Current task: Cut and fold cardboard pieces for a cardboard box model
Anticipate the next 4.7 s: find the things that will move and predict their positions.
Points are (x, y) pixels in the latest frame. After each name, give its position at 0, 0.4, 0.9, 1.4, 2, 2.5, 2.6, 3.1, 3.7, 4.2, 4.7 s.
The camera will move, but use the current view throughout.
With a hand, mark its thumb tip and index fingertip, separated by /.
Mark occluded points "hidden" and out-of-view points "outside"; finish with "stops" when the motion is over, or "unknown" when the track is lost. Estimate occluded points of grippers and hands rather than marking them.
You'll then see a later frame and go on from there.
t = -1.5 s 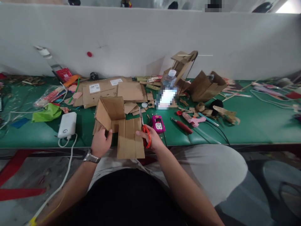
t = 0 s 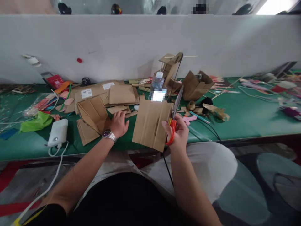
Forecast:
folded cardboard box corner: (93, 115) (82, 116) (82, 116) (82, 116) (82, 116) (82, 116) (82, 116) (82, 116) (80, 117) (77, 118) (90, 125)
creased flat cardboard panel: (151, 125) (150, 126) (148, 126) (148, 127) (144, 134) (139, 132) (137, 132) (133, 113) (130, 115) stops
red and yellow scissors: (173, 122) (170, 123) (168, 123) (168, 123) (156, 129) (149, 124) (149, 123) (142, 103) (125, 128) (124, 128) (130, 128)
small cardboard rectangle: (119, 110) (114, 108) (114, 108) (113, 110) (113, 110) (119, 117) (119, 119) (116, 124) (114, 123) stops
left hand: (128, 120)/(127, 111) (113, 121)/(115, 110) (109, 129)/(116, 121) (122, 114)/(126, 112) (124, 112)/(126, 111) (116, 118)/(121, 115) (114, 122)/(118, 120) (114, 132)/(115, 126) (88, 129)/(71, 125) (84, 129)/(86, 130) (94, 133)/(96, 134)
right hand: (161, 120)/(168, 116) (159, 121)/(165, 116) (157, 121)/(162, 117) (158, 122)/(162, 118) (148, 127)/(152, 121) (145, 128)/(149, 118) (145, 127)/(148, 116) (142, 109)/(143, 98) (126, 133)/(125, 124) (126, 134)/(125, 125) (131, 132)/(130, 123)

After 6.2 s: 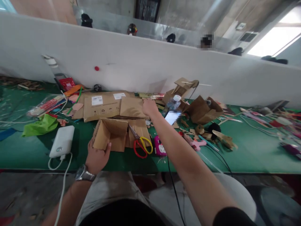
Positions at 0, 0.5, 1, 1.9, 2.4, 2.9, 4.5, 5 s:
folded cardboard box corner: hidden (110, 131) (110, 131) (109, 140) (102, 139) (97, 148) (114, 133) (105, 142)
creased flat cardboard panel: (139, 131) (139, 131) (139, 131) (139, 131) (139, 131) (142, 124) (145, 122) (145, 122)
red and yellow scissors: (140, 142) (140, 142) (140, 142) (140, 142) (140, 142) (141, 131) (143, 129) (143, 129)
pair of wooden chopsticks: hidden hidden hidden (155, 160) hidden hidden (153, 157) (147, 154)
red printed chopstick wrapper: hidden hidden hidden (164, 174) hidden hidden (162, 168) (153, 163)

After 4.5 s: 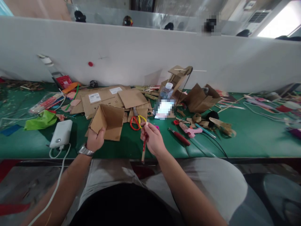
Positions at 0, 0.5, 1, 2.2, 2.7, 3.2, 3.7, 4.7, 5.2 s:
folded cardboard box corner: (107, 122) (99, 131) (97, 122) (99, 124) (99, 124) (99, 124) (99, 124) (97, 123) (98, 130)
pair of wooden chopsticks: (145, 143) (140, 141) (136, 139) (147, 144) (198, 123) (177, 126) (148, 141) (147, 136) (146, 137)
red printed chopstick wrapper: (144, 146) (141, 145) (138, 144) (145, 148) (124, 124) (119, 93) (114, 91) stops
left hand: (104, 128)/(104, 123) (99, 140)/(99, 137) (101, 133)/(90, 122) (136, 160)/(136, 169) (121, 138)/(122, 144) (128, 99)/(130, 100) (138, 145)/(137, 154) (97, 134)/(97, 135) (98, 143)/(97, 144)

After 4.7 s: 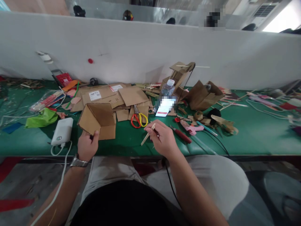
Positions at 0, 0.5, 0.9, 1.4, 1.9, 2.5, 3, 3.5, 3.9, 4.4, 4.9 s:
folded cardboard box corner: (98, 121) (99, 128) (85, 131) (107, 117) (110, 126) (106, 119) stops
pair of wooden chopsticks: (149, 134) (148, 135) (145, 134) (147, 135) (145, 137) (146, 137) (145, 135) (146, 115) (139, 123) stops
red utility knife: (182, 136) (182, 136) (182, 136) (182, 136) (182, 136) (182, 136) (182, 136) (182, 136) (185, 136) (176, 124) (173, 125)
left hand: (98, 131)/(97, 132) (99, 141)/(98, 141) (87, 144)/(85, 154) (106, 129)/(104, 131) (108, 137)/(107, 144) (104, 130)/(95, 126) (140, 143)/(140, 148) (150, 118)/(145, 123) (146, 118)/(143, 126) (145, 116)/(145, 120) (147, 119)/(146, 122)
right hand: (148, 128)/(146, 132) (145, 129)/(144, 134) (142, 131)/(140, 135) (144, 129)/(143, 133) (142, 130)/(141, 135) (142, 130)/(141, 133) (136, 135)/(140, 138) (166, 124)/(170, 127) (175, 134)/(176, 132) (165, 123)/(165, 123) (162, 125)/(160, 117)

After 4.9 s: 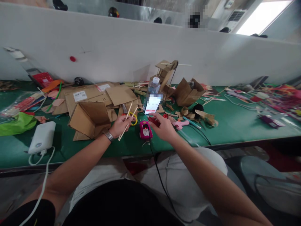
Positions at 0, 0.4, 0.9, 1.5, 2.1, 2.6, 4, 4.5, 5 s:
pair of wooden chopsticks: (127, 122) (126, 122) (124, 122) (126, 126) (126, 129) stops
red utility knife: (154, 121) (155, 123) (155, 120) (156, 123) (153, 135) (143, 139) (136, 141) stops
left hand: (134, 117)/(135, 120) (134, 117)/(135, 116) (134, 117)/(132, 115) (130, 120)/(133, 117) (131, 125)/(129, 135) (133, 126)/(131, 135) (135, 129)/(130, 137) (136, 130)/(131, 137) (136, 129)/(133, 137)
right hand: (150, 122)/(148, 114) (150, 122)/(147, 120) (150, 121)/(151, 117) (149, 123)/(149, 121) (144, 136)/(144, 137) (139, 139)/(137, 139) (135, 139)/(134, 142) (133, 142)/(133, 146) (137, 141)/(134, 143)

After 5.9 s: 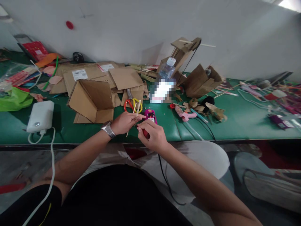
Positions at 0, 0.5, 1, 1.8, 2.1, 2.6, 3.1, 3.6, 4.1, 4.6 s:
left hand: (143, 117)/(146, 118) (143, 117)/(146, 119) (144, 118)/(143, 123) (141, 111)/(141, 113) (141, 109)/(140, 115) (138, 109)/(136, 118) (143, 108)/(138, 118) (142, 110)/(136, 120) stops

